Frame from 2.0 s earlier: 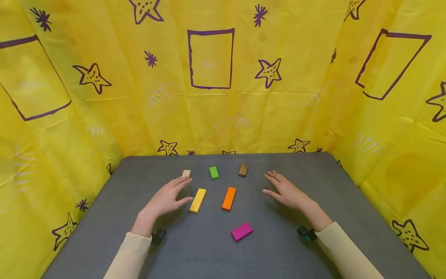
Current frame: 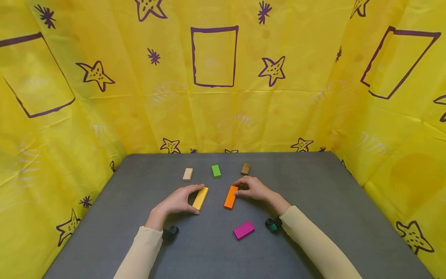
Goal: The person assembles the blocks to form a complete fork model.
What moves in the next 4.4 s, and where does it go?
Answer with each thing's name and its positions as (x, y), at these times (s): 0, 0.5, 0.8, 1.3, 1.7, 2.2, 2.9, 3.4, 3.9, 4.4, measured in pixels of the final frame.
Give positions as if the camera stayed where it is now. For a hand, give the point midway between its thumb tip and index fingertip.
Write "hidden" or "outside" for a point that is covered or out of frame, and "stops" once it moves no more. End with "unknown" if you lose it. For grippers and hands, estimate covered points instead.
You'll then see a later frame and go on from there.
yellow rectangular block: (200, 199) (200, 199) (200, 199) (200, 199) (202, 201) (206, 204) (210, 209) stops
left hand: (199, 200) (198, 200) (198, 200) (199, 200) (200, 202) (204, 205) (210, 209) (211, 212) (213, 214) unknown

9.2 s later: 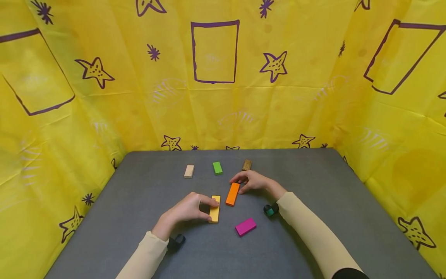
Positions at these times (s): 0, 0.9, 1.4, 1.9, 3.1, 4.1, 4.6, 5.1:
orange rectangular block: (233, 194) (232, 194) (232, 194) (232, 193) (234, 191) (228, 187) (225, 188) (221, 188)

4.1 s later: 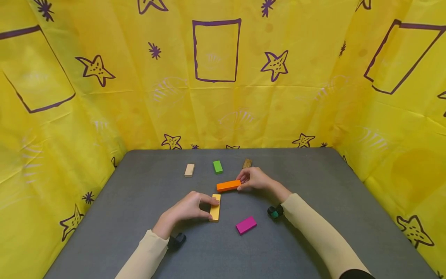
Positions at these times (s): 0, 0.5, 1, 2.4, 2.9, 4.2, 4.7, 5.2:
orange rectangular block: (229, 186) (226, 187) (222, 187) (217, 188) stops
right hand: (235, 186) (233, 187) (229, 188) (223, 189) (224, 191) stops

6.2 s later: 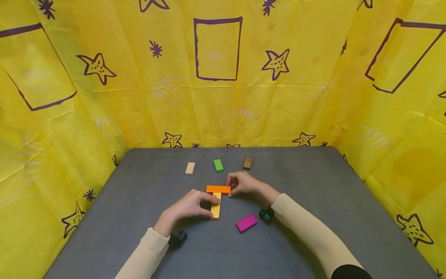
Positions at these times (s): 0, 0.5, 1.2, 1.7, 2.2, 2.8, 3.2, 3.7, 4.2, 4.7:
right hand: (225, 192) (225, 192) (225, 193) (227, 191) (237, 190) (243, 200) (246, 209) (249, 220) (247, 220) (245, 217)

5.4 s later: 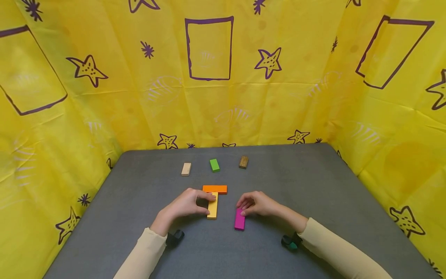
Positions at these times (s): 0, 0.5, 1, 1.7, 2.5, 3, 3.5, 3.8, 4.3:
magenta rectangular block: (240, 219) (240, 220) (240, 221) (239, 221) (238, 221) (235, 219) (228, 219) (224, 222) (218, 224)
right hand: (237, 213) (236, 216) (237, 222) (237, 223) (236, 223) (233, 221) (226, 222) (222, 223) (216, 226)

